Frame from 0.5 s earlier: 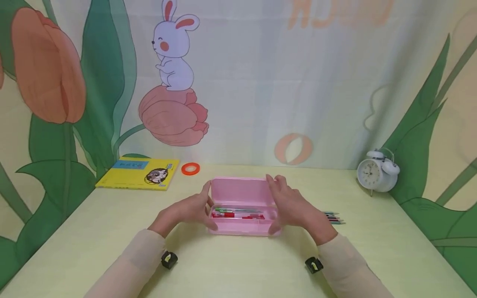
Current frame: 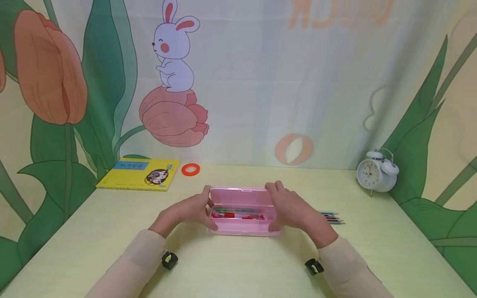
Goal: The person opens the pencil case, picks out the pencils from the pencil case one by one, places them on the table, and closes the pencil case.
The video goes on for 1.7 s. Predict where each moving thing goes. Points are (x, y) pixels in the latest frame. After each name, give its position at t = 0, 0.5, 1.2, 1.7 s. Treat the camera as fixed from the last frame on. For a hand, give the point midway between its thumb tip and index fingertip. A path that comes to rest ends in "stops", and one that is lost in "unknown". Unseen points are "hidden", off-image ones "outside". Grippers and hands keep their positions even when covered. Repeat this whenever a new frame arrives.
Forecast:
left hand: (220, 205) (221, 207) (219, 213) (219, 216)
right hand: (264, 205) (265, 210) (265, 216) (264, 218)

